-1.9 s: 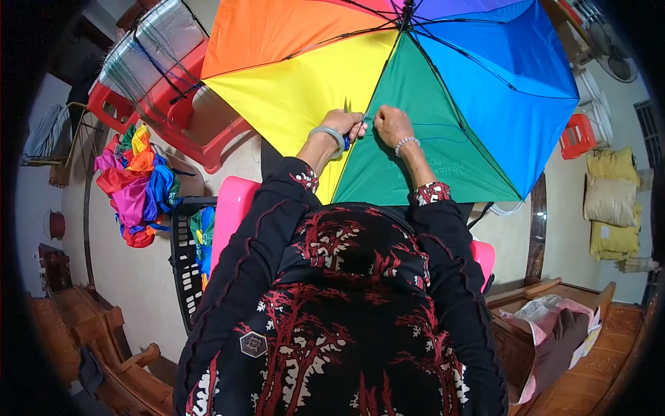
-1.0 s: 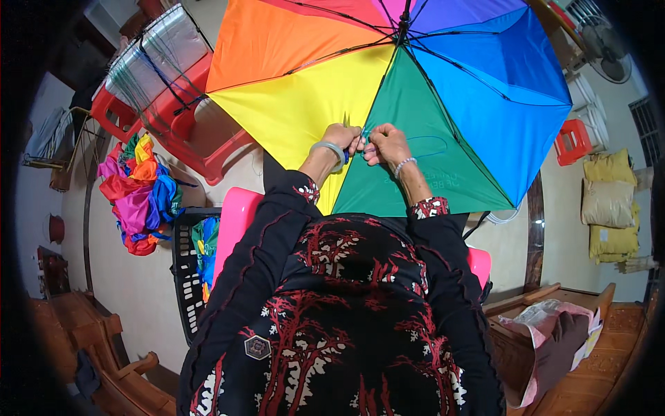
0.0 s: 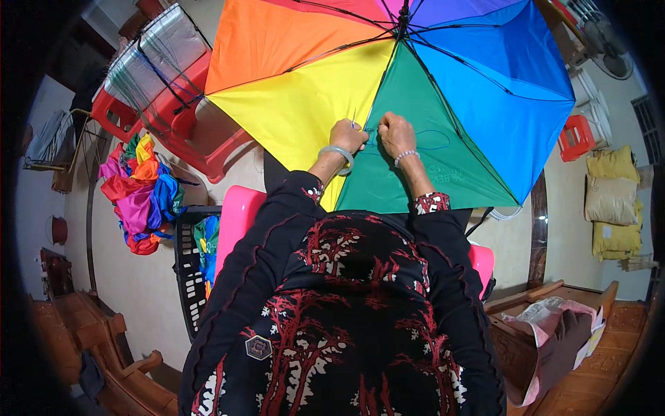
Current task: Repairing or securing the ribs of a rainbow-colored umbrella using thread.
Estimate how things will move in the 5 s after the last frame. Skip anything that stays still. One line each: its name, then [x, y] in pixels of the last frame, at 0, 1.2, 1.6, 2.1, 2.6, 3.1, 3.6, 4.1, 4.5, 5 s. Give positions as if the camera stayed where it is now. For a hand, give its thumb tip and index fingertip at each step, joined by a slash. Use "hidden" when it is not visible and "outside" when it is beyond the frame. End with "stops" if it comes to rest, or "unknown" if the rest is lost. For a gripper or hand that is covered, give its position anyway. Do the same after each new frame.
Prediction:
needle with blue thread: [426, 132] [396, 140] [457, 118] [482, 136] [495, 149] [495, 149] [495, 145] [502, 144] [453, 137] [450, 129]
left hand: [364, 137]/[358, 134] [363, 136]/[357, 134] [362, 135]/[357, 139] [364, 137]/[357, 142] [363, 137]/[357, 138] [357, 135]/[353, 137] [356, 134]/[353, 135] [360, 133]/[356, 138] [353, 126]/[356, 138] [353, 126]/[358, 136]
right hand: [381, 123]/[384, 124] [414, 98]/[412, 103] [582, 84]/[584, 96] [643, 178]/[642, 191] [647, 216]/[644, 229] [645, 214]/[642, 225] [652, 203]/[649, 212] unknown

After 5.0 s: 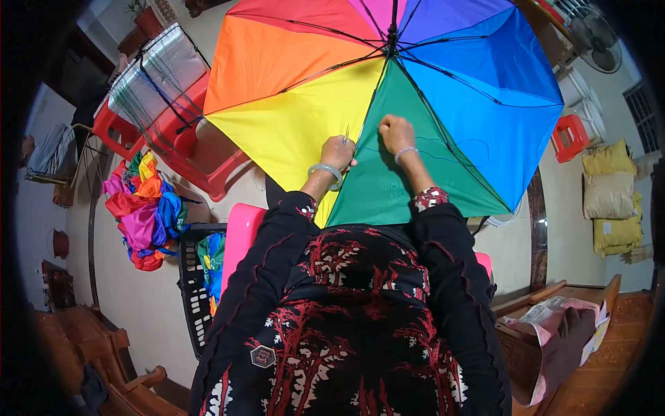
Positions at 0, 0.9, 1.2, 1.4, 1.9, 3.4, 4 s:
small thread snips: [346, 137] [341, 134] [341, 135] [340, 134] [342, 135] [334, 133] [330, 133]
needle with blue thread: [442, 140] [424, 142] [423, 142] [423, 141] [421, 143] stops
right hand: [380, 124]/[381, 125] [366, 145]/[369, 144] [365, 146]/[368, 146] [366, 146]/[369, 145] [362, 141]/[364, 143] [365, 140]/[367, 140] [358, 143]/[357, 144]

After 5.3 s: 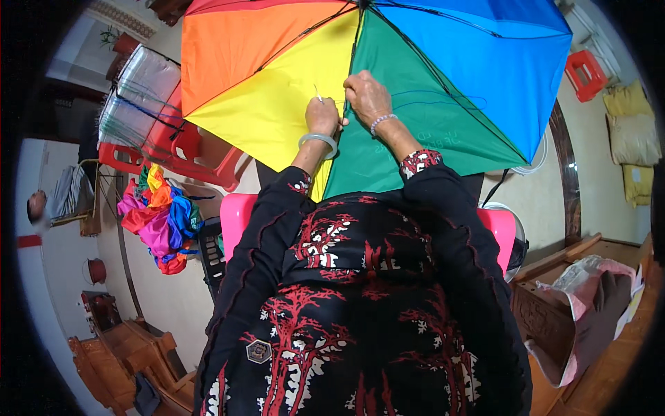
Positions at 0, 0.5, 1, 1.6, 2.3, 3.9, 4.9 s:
small thread snips: [319, 97] [322, 98] [323, 96] [334, 95] stops
needle with blue thread: [426, 96] [428, 97] [423, 92] [419, 92] [354, 103] hidden hidden
left hand: [330, 100]/[334, 109] [332, 100]/[337, 106] [335, 100]/[338, 106] [346, 99]/[348, 106] [349, 103]/[348, 109] [354, 106]/[346, 106] [341, 100]/[348, 111]
right hand: [348, 89]/[351, 88] [355, 85]/[355, 83] [356, 88]/[357, 88] [345, 71]/[344, 75] unknown

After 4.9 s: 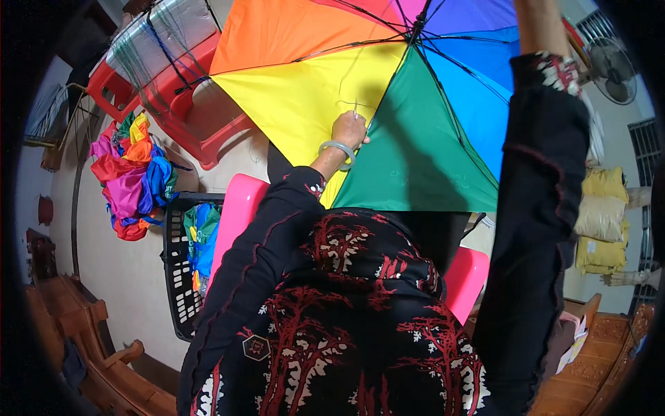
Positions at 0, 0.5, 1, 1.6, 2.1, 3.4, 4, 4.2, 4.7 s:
needle with blue thread: hidden [364, 90] [355, 87] [345, 84] [347, 90] stops

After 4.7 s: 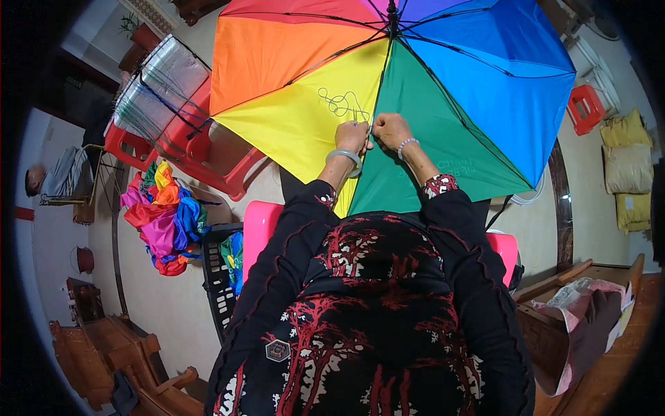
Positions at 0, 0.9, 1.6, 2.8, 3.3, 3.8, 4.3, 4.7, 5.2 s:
small thread snips: [354, 121] [353, 119] [356, 122] [351, 96] [365, 126] [359, 124] [359, 127] [343, 121] [342, 118]
needle with blue thread: [341, 104] [377, 109] [502, 131] [494, 117] [439, 139] [421, 137] [446, 135] [435, 118] [438, 121]
left hand: [365, 126]/[366, 133] [361, 121]/[367, 131] [369, 127]/[366, 136] [347, 96]/[339, 101] [357, 133]/[355, 130] [352, 130]/[349, 126] [359, 133]/[355, 133] [350, 128]/[354, 138] [352, 126]/[353, 135]
right hand: [376, 128]/[374, 129] [477, 45]/[475, 48] unknown

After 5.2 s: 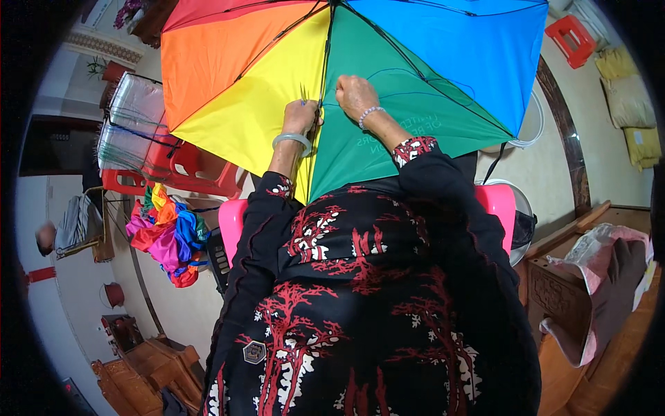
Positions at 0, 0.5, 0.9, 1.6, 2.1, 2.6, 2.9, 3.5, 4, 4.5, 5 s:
needle with blue thread: [405, 75] [405, 80] [403, 82] [400, 83] [401, 83] [401, 84] [403, 83] [403, 95] [398, 96] [417, 97] [406, 94]
right hand: [340, 89]/[341, 90] [336, 96]/[337, 94] [334, 98]/[335, 96] [333, 105]/[334, 102] [330, 108]/[331, 105] [333, 107]/[333, 106] [330, 102]/[331, 101] [334, 97]/[336, 99] [330, 100]/[333, 99] [331, 86]/[332, 88] [327, 88]/[329, 91]

